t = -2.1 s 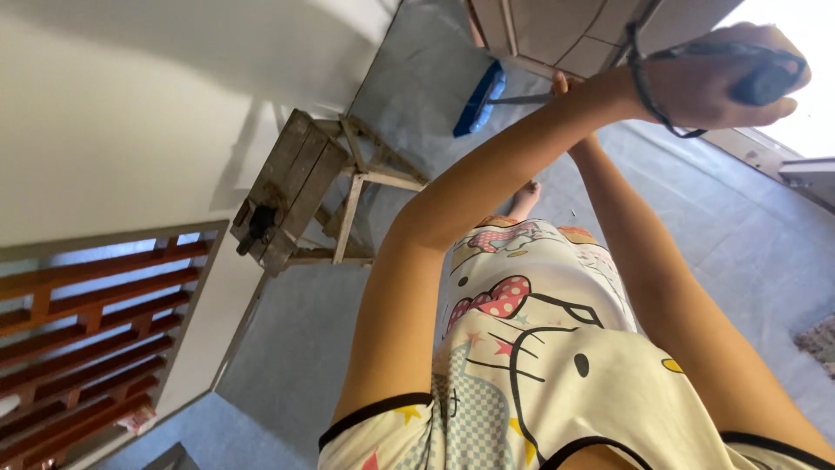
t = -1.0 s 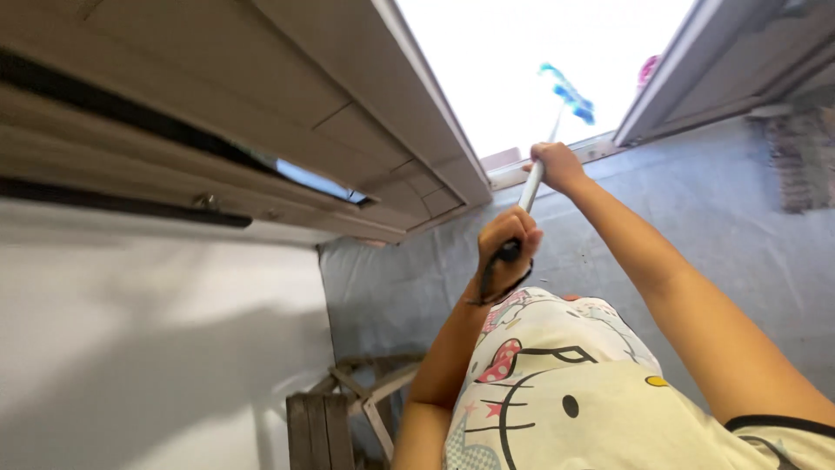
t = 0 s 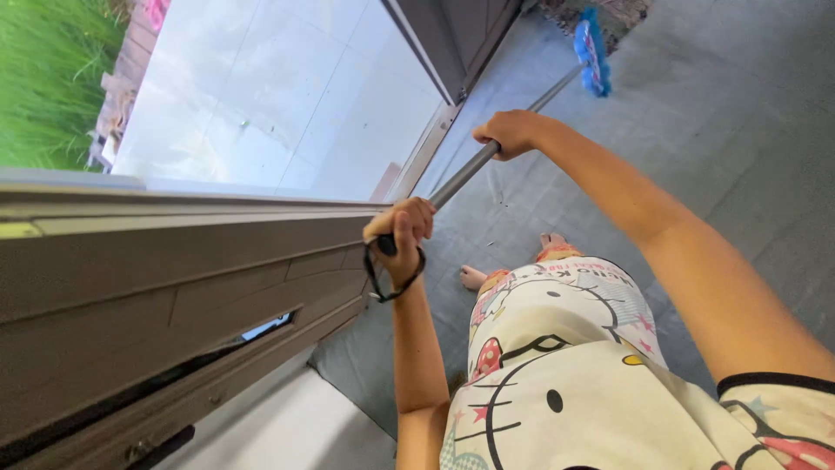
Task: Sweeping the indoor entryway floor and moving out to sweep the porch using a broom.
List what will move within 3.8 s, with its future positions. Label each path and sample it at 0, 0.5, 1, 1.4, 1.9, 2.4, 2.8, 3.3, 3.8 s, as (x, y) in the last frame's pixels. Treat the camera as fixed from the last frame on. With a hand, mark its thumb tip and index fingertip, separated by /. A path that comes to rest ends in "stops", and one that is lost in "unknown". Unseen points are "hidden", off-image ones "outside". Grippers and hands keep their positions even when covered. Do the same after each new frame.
blue broom with grey handle: (502, 140) (475, 172) (407, 182) (310, 144) (278, 121) (223, 82) (184, 47) (218, 12) (225, 12)
left hand: (400, 214)/(417, 238) (430, 219)/(446, 243) (452, 211)/(433, 234) (220, 130)/(203, 168) (204, 45)/(185, 76) (178, 27)/(176, 69) outside/(171, 43) outside outside
right hand: (493, 155)/(492, 149) (474, 182)/(469, 178) (401, 189)/(399, 190) (335, 168)/(327, 162) (302, 138)/(294, 128) (276, 44)/(281, 62) (197, 52)/(203, 66) (262, 46)/(263, 54) (253, 51)/(253, 56)

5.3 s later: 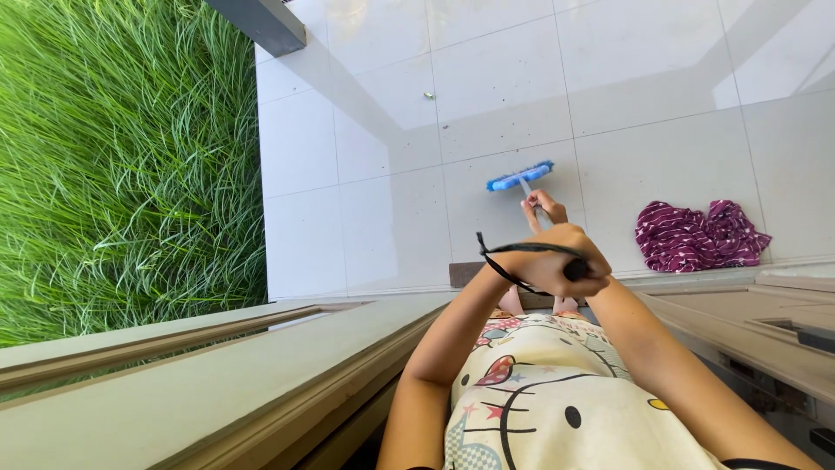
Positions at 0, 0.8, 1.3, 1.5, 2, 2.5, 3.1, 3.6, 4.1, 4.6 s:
blue broom with grey handle: (541, 215) (565, 247) (531, 206) (516, 217) (546, 211) (513, 205) (401, 229) (390, 217) (511, 173) (554, 177)
left hand: (601, 284)/(569, 277) (590, 270)/(556, 253) (587, 301)/(559, 293) (534, 246)/(531, 241) (510, 181)/(493, 206) (483, 186)/(466, 208) (440, 205)/(431, 213) (448, 200)/(442, 206) (469, 165)/(456, 191) (529, 178)/(519, 196)
right hand: (520, 202)/(528, 202) (539, 214)/(536, 221) (513, 192)/(523, 190) (511, 194)/(520, 186) (533, 206)/(538, 195) (503, 202)/(498, 198) (399, 220)/(400, 221) (388, 207)/(398, 219) (493, 169)/(504, 181) (544, 178)/(548, 176)

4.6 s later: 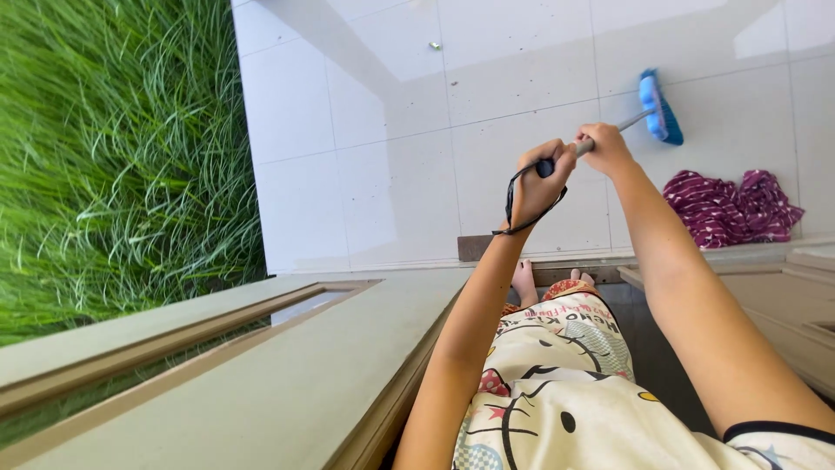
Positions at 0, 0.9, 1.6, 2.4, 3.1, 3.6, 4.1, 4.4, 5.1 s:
blue broom with grey handle: (591, 144) (398, 164) (368, 202) (539, 96) (617, 17) (550, 20) (450, 72) (417, 94) (476, 20)
left hand: (573, 148)/(559, 170) (374, 155)/(362, 175) (409, 166)/(400, 179) (484, 83)/(466, 114) outside/(560, 8) outside (431, 23)/(419, 43) (484, 30)/(475, 41) outside/(441, 4)
right hand: (573, 141)/(577, 140) (387, 171)/(387, 166) (363, 199)/(370, 182) (510, 90)/(525, 99) (603, 31)/(601, 36) (528, 42)/(525, 49) (430, 95)/(439, 99) (411, 97)/(415, 105) (451, 48)/(470, 51)

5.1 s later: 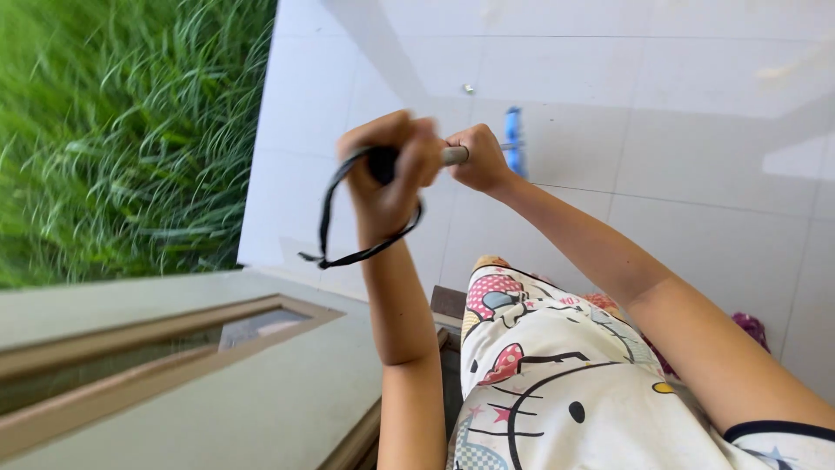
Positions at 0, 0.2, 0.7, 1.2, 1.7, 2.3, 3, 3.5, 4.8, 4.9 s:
blue broom with grey handle: (463, 154) (545, 116) (615, 58) (431, 7) outside outside outside outside outside outside
left hand: (424, 131)/(401, 166) (459, 85)/(437, 126) (570, 43)/(552, 59) outside outside outside outside outside outside outside
right hand: (444, 150)/(463, 160) (517, 111)/(537, 133) (596, 73)/(603, 79) (410, 36)/(411, 42) (365, 16)/(371, 30) outside/(540, 1) outside outside outside outside

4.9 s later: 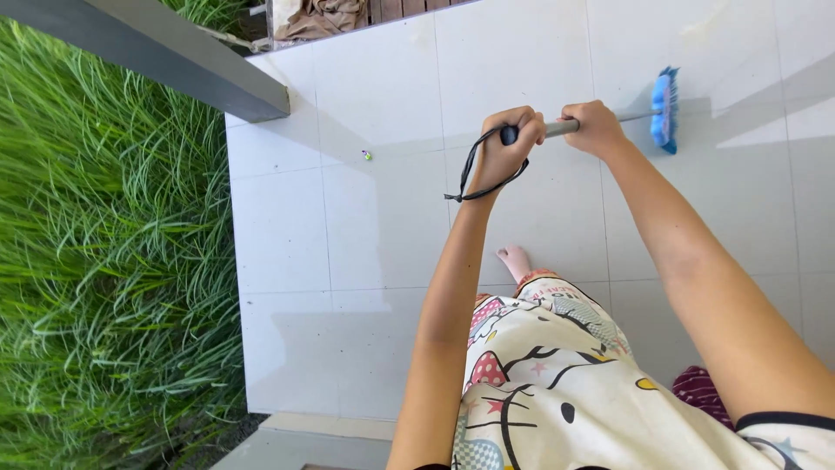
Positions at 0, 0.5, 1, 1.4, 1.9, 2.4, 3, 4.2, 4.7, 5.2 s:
blue broom with grey handle: (575, 125) (440, 137) (335, 206) (289, 230) (228, 303) (251, 376) (231, 429) outside outside outside
left hand: (536, 121)/(517, 142) (391, 136)/(381, 157) (276, 227)/(271, 251) (297, 225)/(289, 242) (260, 316)/(246, 330) unknown
right hand: (562, 122)/(564, 126) (440, 143)/(441, 144) (345, 208)/(349, 205) (294, 240)/(300, 235) (250, 293)/(263, 288) (238, 395)/(261, 383) (252, 404)/(256, 398) outside outside outside

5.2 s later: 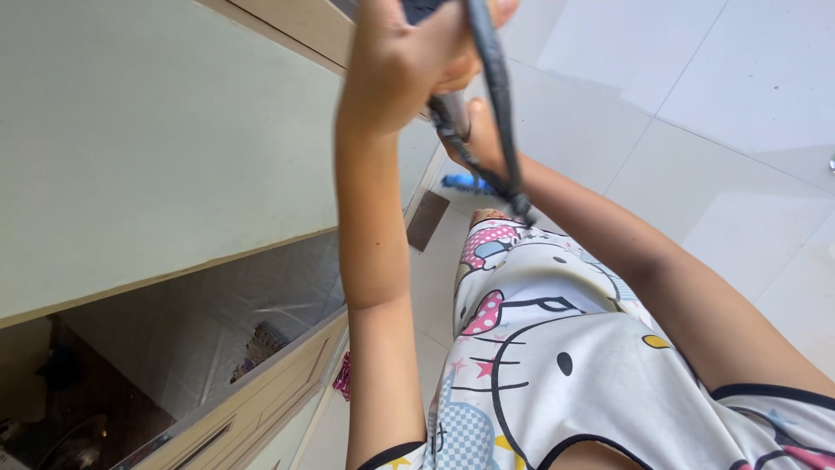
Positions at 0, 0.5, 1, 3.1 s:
blue broom with grey handle: (455, 120) (490, 28) outside outside
left hand: (496, 16)/(487, 32) (532, 9)/(500, 21) outside unknown
right hand: (443, 127)/(449, 130) (474, 40)/(485, 40) outside outside

